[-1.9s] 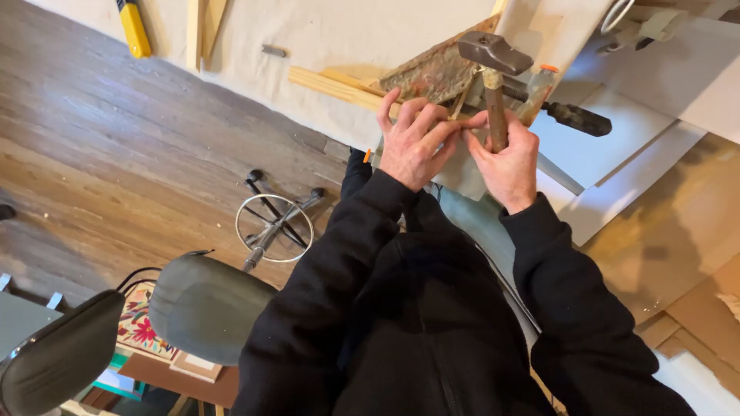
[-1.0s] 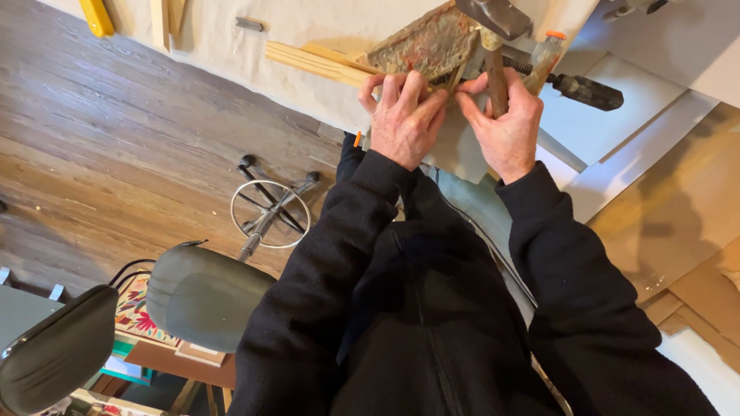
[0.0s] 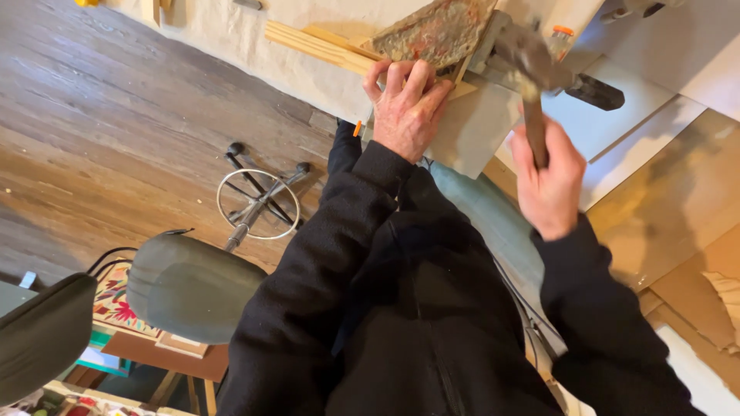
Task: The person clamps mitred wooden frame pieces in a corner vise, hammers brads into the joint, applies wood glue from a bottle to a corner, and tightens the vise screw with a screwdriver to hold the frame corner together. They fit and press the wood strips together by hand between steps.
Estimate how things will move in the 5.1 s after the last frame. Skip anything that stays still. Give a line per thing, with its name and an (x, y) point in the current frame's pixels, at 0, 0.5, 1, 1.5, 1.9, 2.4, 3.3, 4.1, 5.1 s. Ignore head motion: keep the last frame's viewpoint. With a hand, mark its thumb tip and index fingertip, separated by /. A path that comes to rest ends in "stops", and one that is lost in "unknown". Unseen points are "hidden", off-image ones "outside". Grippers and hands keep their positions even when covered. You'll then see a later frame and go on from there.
hammer with wooden handle: (532, 104) (500, 142) (485, 134) (486, 137) (513, 143) (533, 152) (490, 135) (519, 119) (505, 85)
L-shaped joined wooden frame piece: (465, 65) (468, 58) (464, 59) (464, 59) (462, 59) (482, 16) outside stops
left hand: (446, 99)/(447, 85) (443, 99)/(445, 88) (444, 96)/(442, 87) (441, 96)/(439, 87) (439, 92)/(441, 83) (439, 92)/(440, 12) (437, 95)/(449, 19) (440, 93)/(448, 13) (431, 127)/(429, 114)
right hand: (519, 135)/(526, 110) (504, 191)/(518, 148) (489, 184)/(501, 140) (488, 186)/(501, 143) (510, 194)/(529, 158) (519, 218)/(536, 171) (498, 196)/(501, 174) (504, 192)/(508, 174) (503, 177)/(492, 152)

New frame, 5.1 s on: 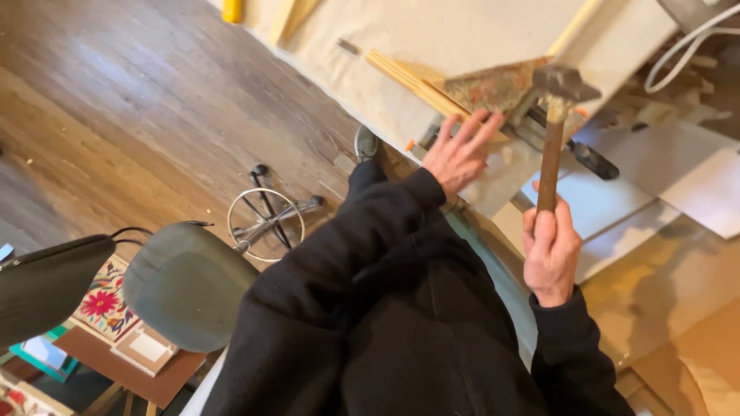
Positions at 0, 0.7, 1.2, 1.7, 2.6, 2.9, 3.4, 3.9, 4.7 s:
hammer with wooden handle: (553, 139) outside outside stops
paint-stained triangular wooden block: (497, 88) (497, 88) (497, 88) (497, 88) (497, 88) (497, 88) (497, 88) (497, 88) (509, 73)
grey metal corner vise: (526, 119) (526, 119) (526, 119) (519, 120) (533, 125) (544, 130) (529, 128) (521, 125) (519, 113)
left hand: (476, 167)/(476, 156) (262, 49)/(277, 41) (342, 166)/(347, 164) (415, 198)/(397, 202) (413, 207)/(394, 197) (408, 205)/(417, 213) (411, 207)/(408, 199) (397, 205)/(408, 214) (490, 105)/(498, 28)
right hand: (542, 208)/(534, 188) outside (243, 31)/(242, 8) (570, 167)/(574, 163) (624, 164)/(590, 205) (623, 171)/(604, 186) (633, 169)/(598, 192) (604, 179)/(627, 175) (597, 175)/(634, 164)

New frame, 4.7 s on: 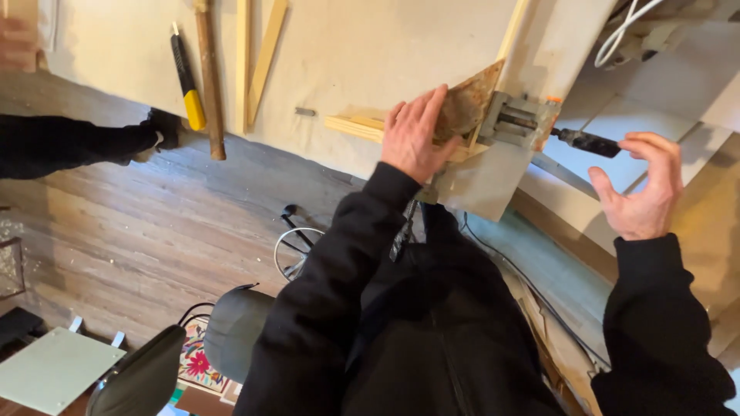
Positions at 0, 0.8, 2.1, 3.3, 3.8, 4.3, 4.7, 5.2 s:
yellow and black utility knife: (186, 83) (186, 83) (186, 83) (186, 83) (186, 83) (225, 125) (519, 228) (528, 225)
paint-stained triangular wooden block: (467, 104) (444, 57) (430, 64) stops
L-shaped joined wooden frame piece: (510, 37) (510, 37) (336, 147) (253, 88) (222, 76) (251, 57) stops
long pale wooden frame strip: (243, 60) (243, 60) (243, 60) (259, 36) (281, 51) stops
left hand: (460, 142)/(437, 81) (437, 92)/(417, 39) (288, 175)/(278, 137) (244, 114)/(216, 92) (190, 112)/(158, 103) (235, 156)/(230, 141) (447, 221)/(459, 181) (437, 170)/(455, 153)
right hand: (593, 168)/(627, 151) (516, 86)/(540, 76) (385, 163)/(377, 137) (269, 137)/(240, 121) (236, 97)/(225, 98) (308, 177)/(274, 155) (488, 213)/(499, 202) (504, 195)/(525, 192)

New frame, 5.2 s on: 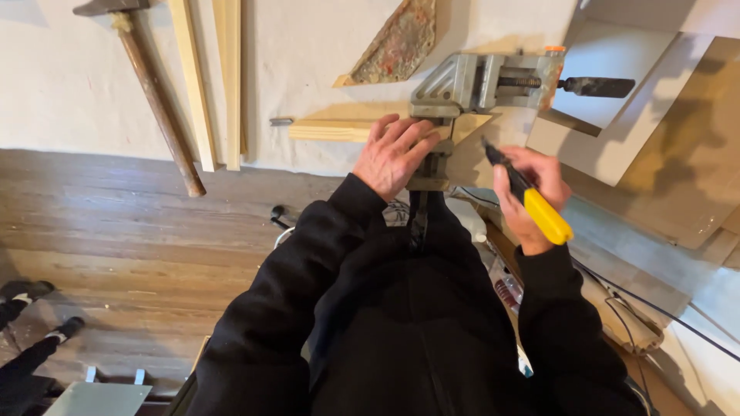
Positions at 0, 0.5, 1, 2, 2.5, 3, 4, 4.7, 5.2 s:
yellow and black utility knife: (527, 194) (489, 176) (471, 187) (478, 182) (477, 191) (498, 180) (485, 176) (487, 172) (492, 171)
right hand: (496, 167)/(518, 160) (465, 163)/(467, 142) (461, 166)/(462, 143) (466, 161)/(467, 144) (470, 170)/(466, 152) (471, 169)/(471, 152) (468, 154)/(470, 143) (468, 152)/(473, 142) (472, 154)/(477, 146)

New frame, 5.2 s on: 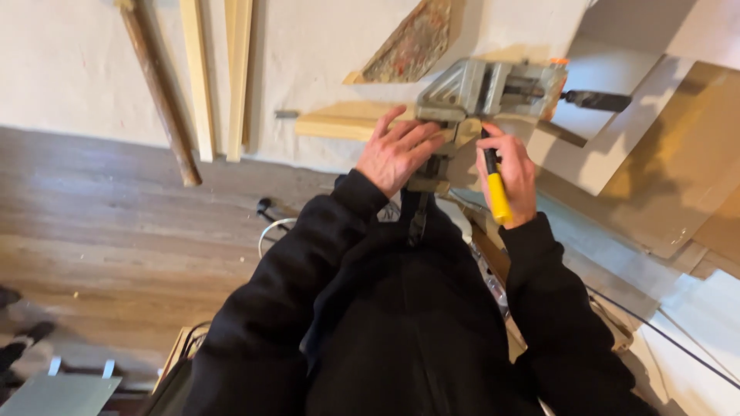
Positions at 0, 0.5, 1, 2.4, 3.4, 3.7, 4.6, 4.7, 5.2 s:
yellow and black utility knife: (494, 176) (498, 174) (536, 192) (91, 168) (101, 140) stops
long pale wooden frame strip: (240, 72) (240, 72) (240, 72) (240, 72) (171, 39) (190, 114) (221, 173) (256, 172) (280, 181)
short pale wooden frame strip: (230, 49) (230, 49) (230, 49) (230, 49) (200, 62) (244, 127) (333, 175) (308, 175) (314, 180)
left hand: (419, 160)/(436, 143) (423, 157)/(437, 141) (419, 160)/(436, 142) (241, 272)/(255, 275) (209, 119)/(187, 107) (243, 181)/(218, 163) (241, 258)/(219, 233) (259, 261)/(240, 237) (284, 272)/(254, 241)
right hand: (475, 158)/(480, 150) (475, 159)/(480, 155) (486, 182)/(491, 171) (88, 168)/(70, 165) (266, 168)/(260, 153) (271, 218)/(249, 185) (304, 163)/(302, 140) (274, 172)/(272, 143) (282, 171)/(281, 139)

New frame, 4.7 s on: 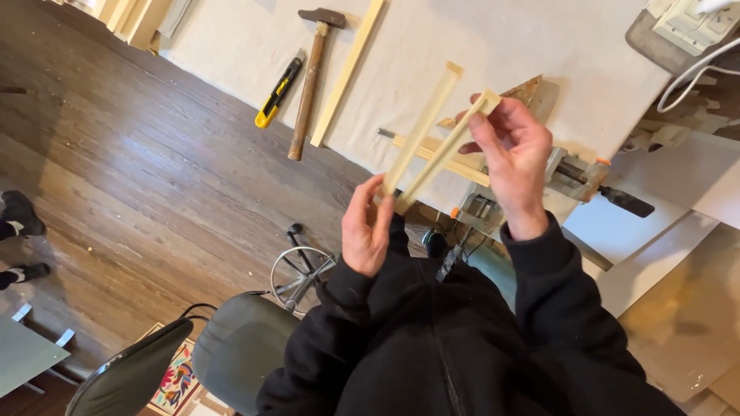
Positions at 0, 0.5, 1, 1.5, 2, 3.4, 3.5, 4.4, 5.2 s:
long pale wooden frame strip: (421, 131) (439, 141) (444, 156) (442, 167) (438, 168) (440, 171) (444, 175) (381, 209) (385, 213)
short pale wooden frame strip: (444, 154) (449, 157) (464, 157) (473, 167) (474, 169) (475, 171) (475, 187) (471, 202) (466, 194)
left hand: (386, 197)/(381, 174) (401, 212)/(400, 175) (459, 189)/(439, 147) (453, 197)/(448, 162) (453, 197)/(444, 168) (452, 200)/(445, 170) (455, 203)/(447, 172) (462, 213)/(463, 182) (454, 204)/(453, 174)
right hand: (472, 115)/(471, 101) (482, 113)/(479, 100) (475, 135)/(478, 126) (468, 158)/(486, 142) (466, 164)/(486, 146) (473, 168)/(486, 144) (487, 171)/(489, 130) (473, 207)/(497, 165) (475, 191)/(504, 164)

